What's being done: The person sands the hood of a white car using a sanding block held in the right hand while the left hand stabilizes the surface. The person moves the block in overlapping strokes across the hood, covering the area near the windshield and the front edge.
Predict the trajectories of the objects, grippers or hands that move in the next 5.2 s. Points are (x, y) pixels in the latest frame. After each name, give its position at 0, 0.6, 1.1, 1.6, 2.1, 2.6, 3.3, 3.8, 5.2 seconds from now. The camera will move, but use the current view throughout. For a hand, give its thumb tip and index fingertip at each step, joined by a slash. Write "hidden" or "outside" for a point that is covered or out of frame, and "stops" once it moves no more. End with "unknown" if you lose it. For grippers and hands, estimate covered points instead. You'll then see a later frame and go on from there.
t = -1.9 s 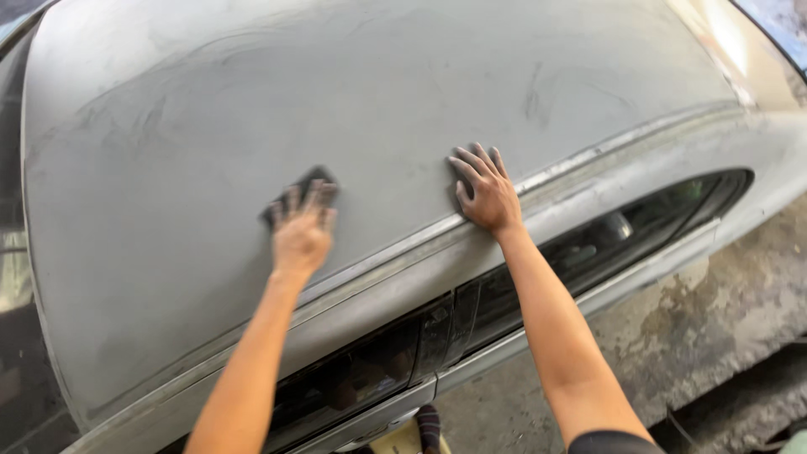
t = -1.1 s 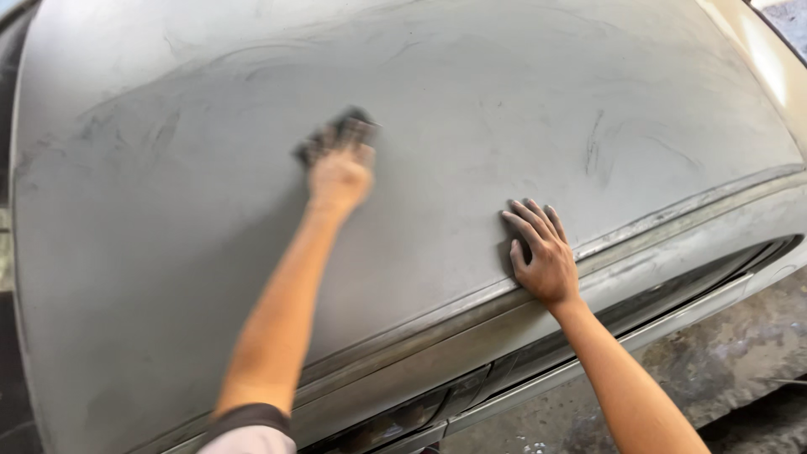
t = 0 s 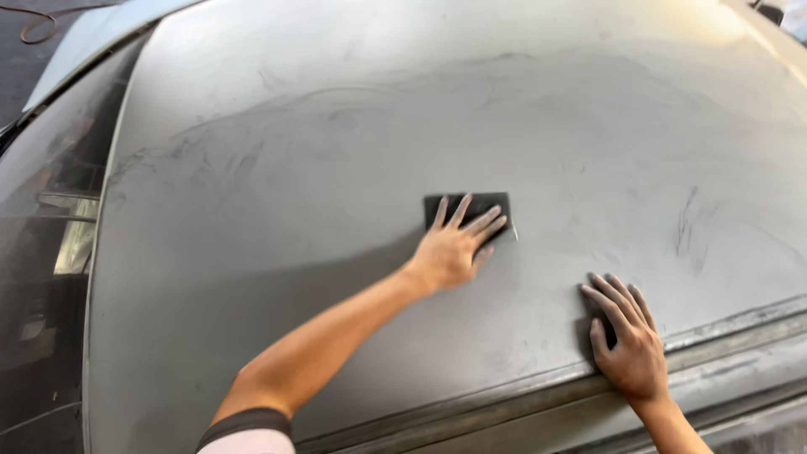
dark gray sandpaper sheet: (469, 218) (435, 132) (418, 125) (365, 140) (345, 154) (333, 256) (447, 284) (410, 251) (332, 324)
left hand: (466, 234)/(477, 205) (464, 146)/(467, 119) (444, 135)/(438, 132) (416, 141)/(415, 112) (391, 165)/(387, 138) (379, 280)/(382, 240) (458, 324)/(465, 290) (438, 289)/(436, 256) (363, 368)/(374, 333)
right hand: (597, 319)/(587, 284) (600, 316)/(588, 281) (600, 314)/(589, 280) (598, 315)/(589, 282) (592, 315)/(583, 281) (584, 311)/(577, 281) (585, 293)/(576, 266) stops

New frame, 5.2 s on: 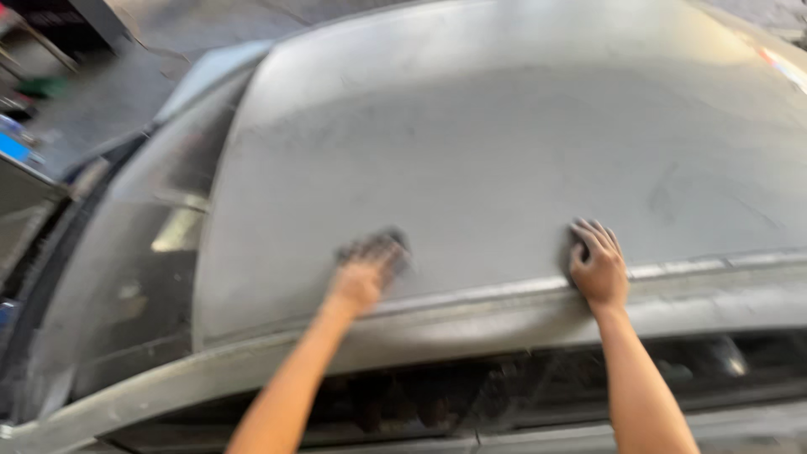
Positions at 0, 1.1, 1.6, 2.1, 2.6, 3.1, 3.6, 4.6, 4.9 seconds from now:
dark gray sandpaper sheet: (373, 253) (437, 282) (501, 237) (478, 177) (513, 175) (516, 172) (492, 173) (426, 178) (487, 261)
left hand: (392, 292)/(404, 266) (451, 312)/(462, 280) (505, 269)/(514, 241) (510, 205)/(510, 183) (541, 204)/(554, 179) (529, 194)/(544, 174) (511, 193)/(521, 172) (428, 203)/(447, 177) (487, 285)/(507, 251)
right hand: (580, 242)/(574, 224) (638, 262)/(638, 244) (635, 267)/(642, 245) (632, 265)/(637, 245) (625, 269)/(634, 246) (624, 272)/(635, 248) (626, 276)/(637, 251) (623, 265)/(634, 243) (612, 269)/(616, 245)

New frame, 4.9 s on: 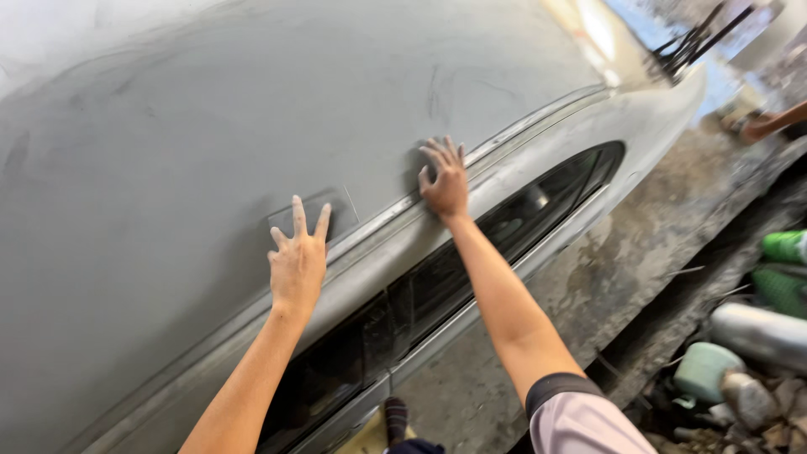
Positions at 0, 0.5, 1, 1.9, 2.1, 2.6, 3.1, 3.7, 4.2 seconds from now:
dark gray sandpaper sheet: (309, 219) (338, 231) (296, 219) (371, 149) (294, 256) (260, 216) (317, 117) (294, 201) (247, 182)
left hand: (321, 243)/(323, 202) (337, 267)/(333, 250) (223, 345)/(210, 312) (214, 378)/(210, 349) (218, 371)/(221, 342) (196, 357)/(184, 329) (197, 367)/(186, 339) (198, 368)/(187, 340) (214, 370)/(202, 336)
right hand: (419, 177)/(414, 154) (354, 263)/(328, 241) (321, 243)/(282, 227) (353, 182)/(341, 158) (321, 277)/(287, 252) (294, 236)/(252, 223) (322, 155)/(296, 125) (315, 212)/(279, 191) (264, 200)/(234, 175)

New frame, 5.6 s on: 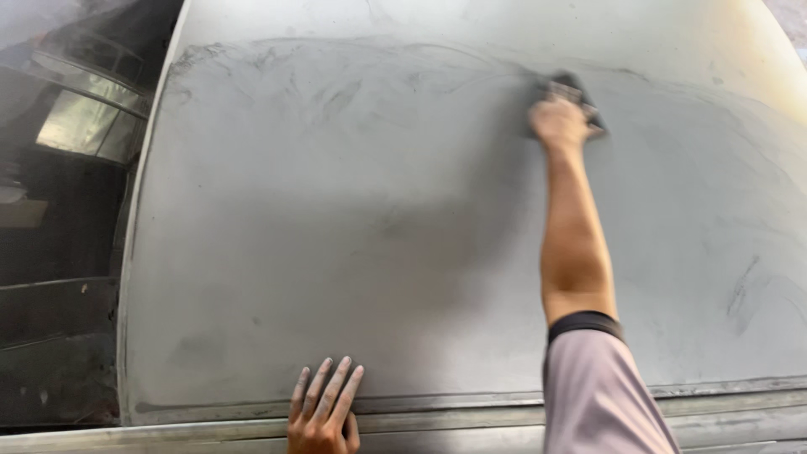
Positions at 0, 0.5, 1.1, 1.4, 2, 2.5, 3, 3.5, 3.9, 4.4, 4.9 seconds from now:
dark gray sandpaper sheet: (569, 107) (571, 121) (453, 218) (520, 290) (570, 296) (522, 309) (429, 325) (358, 263) (350, 247) (365, 129) (420, 79)
left hand: (339, 405)/(357, 368) (341, 399)/(358, 367) (337, 382)/(351, 350) (337, 376)/(351, 344) (338, 373)/(351, 341) (323, 370)/(331, 335) (306, 367)/(311, 341) (303, 373)/(306, 345) (307, 378)/(308, 347) (311, 379)/(310, 350) (312, 383)/(311, 353)
right hand: (517, 110)/(522, 112) (527, 125)/(529, 94) (469, 238)/(456, 205) (498, 300)/(501, 264) (526, 334)/(518, 297) (500, 330)/(497, 286) (421, 338)/(409, 301) (375, 293)/(349, 255) (357, 278)/(338, 238) (360, 162)/(356, 137) (389, 106)/(393, 75)

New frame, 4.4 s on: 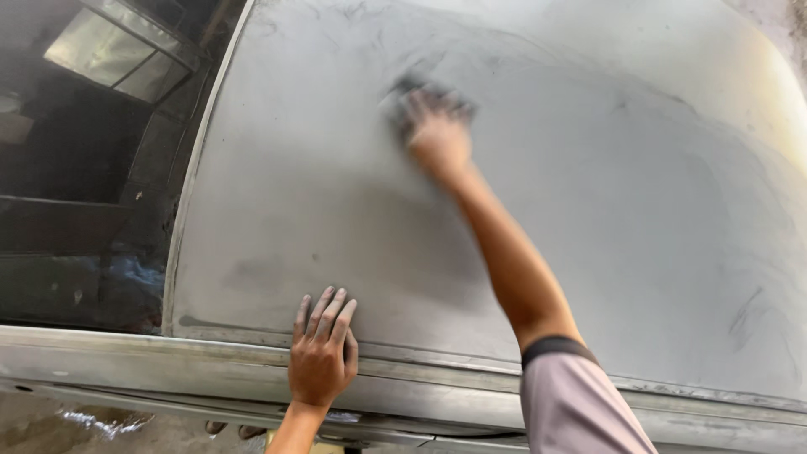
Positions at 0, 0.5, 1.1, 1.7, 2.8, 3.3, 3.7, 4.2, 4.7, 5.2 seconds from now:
dark gray sandpaper sheet: (430, 105) (493, 69) (464, 109) (429, 69) (461, 102) (405, 131) (456, 87) (380, 93) (305, 102) (324, 66)
left hand: (347, 328)/(351, 301) (347, 333)/(351, 304) (341, 343)/(347, 315) (340, 335)/(348, 307) (368, 331)/(363, 299) (237, 293)/(242, 252) (250, 289)/(263, 262) (246, 307)/(264, 272) (248, 302)/(265, 274) (247, 315)/(266, 281)
right hand: (418, 135)/(418, 111) (457, 88)/(467, 59) (445, 122)/(447, 89) (428, 98)/(431, 69) (426, 111)/(431, 79) (387, 144)/(388, 107) (410, 92)/(421, 65) (361, 106)/(355, 72) (298, 117)/(297, 86) (334, 102)/(329, 75)

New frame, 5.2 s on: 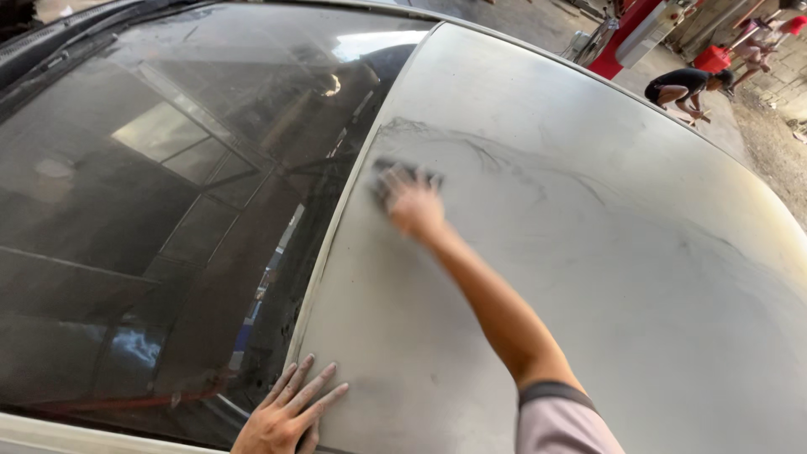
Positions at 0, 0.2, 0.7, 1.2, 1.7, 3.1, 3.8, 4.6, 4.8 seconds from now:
dark gray sandpaper sheet: (406, 183) (500, 186) (485, 210) (473, 190) (409, 173) (509, 341) outside (436, 384) (443, 322)
left hand: (312, 422)/(340, 385) (313, 420)/(341, 385) (303, 416)/(336, 380) (305, 423)/(336, 384) (307, 414)/(336, 378) (292, 356)/(309, 329) outside/(513, 415) (410, 406)/(469, 376) (431, 344)/(475, 317)
right hand: (410, 213)/(407, 190) (458, 194)/(469, 172) (459, 221)/(461, 193) (442, 205)/(437, 180) (410, 185)/(408, 160) (511, 364)/(498, 334) outside/(545, 433) (601, 424)/(616, 402) (606, 434)/(620, 410)

